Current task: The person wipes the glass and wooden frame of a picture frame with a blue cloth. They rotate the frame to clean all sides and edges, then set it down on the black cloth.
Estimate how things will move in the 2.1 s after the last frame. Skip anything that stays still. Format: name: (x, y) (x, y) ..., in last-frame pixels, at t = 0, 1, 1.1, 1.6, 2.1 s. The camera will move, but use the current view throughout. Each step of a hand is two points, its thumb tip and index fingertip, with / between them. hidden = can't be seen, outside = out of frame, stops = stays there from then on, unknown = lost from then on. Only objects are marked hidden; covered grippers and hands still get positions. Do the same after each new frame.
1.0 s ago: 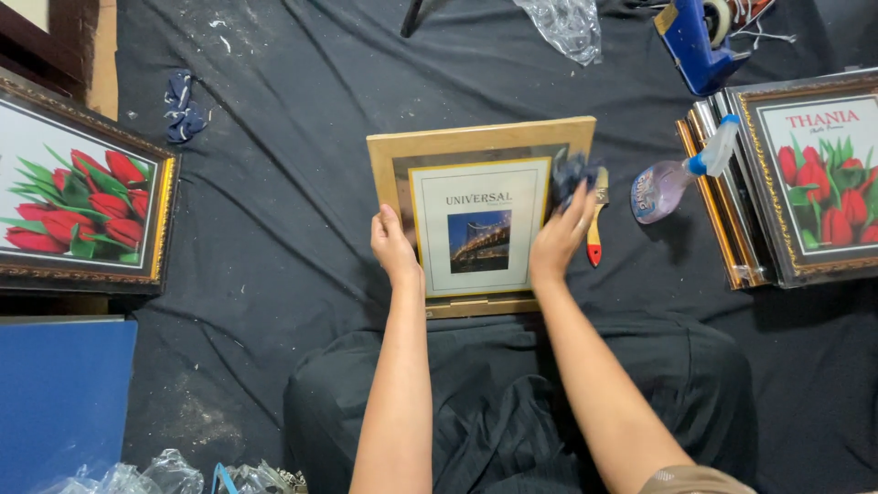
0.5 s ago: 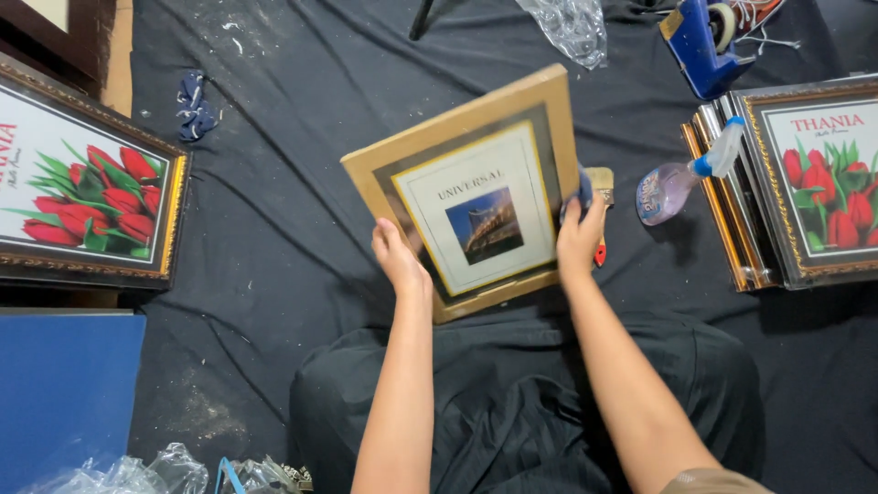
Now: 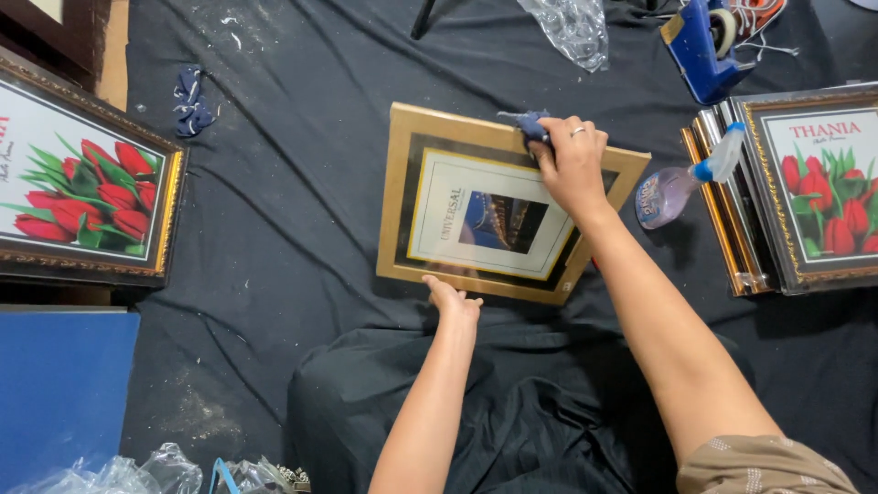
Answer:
blue wiping cloth: (532, 126) (453, 135) (410, 134) (455, 134) (510, 142)
left hand: (425, 289)/(436, 287) (385, 169)/(388, 178) (384, 176)/(388, 184) (385, 186)/(398, 188) (383, 189)/(397, 192)
right hand: (528, 144)/(540, 128) (457, 158)/(456, 135) (418, 148)/(417, 133) (455, 143)/(453, 135) (512, 152)/(514, 136)

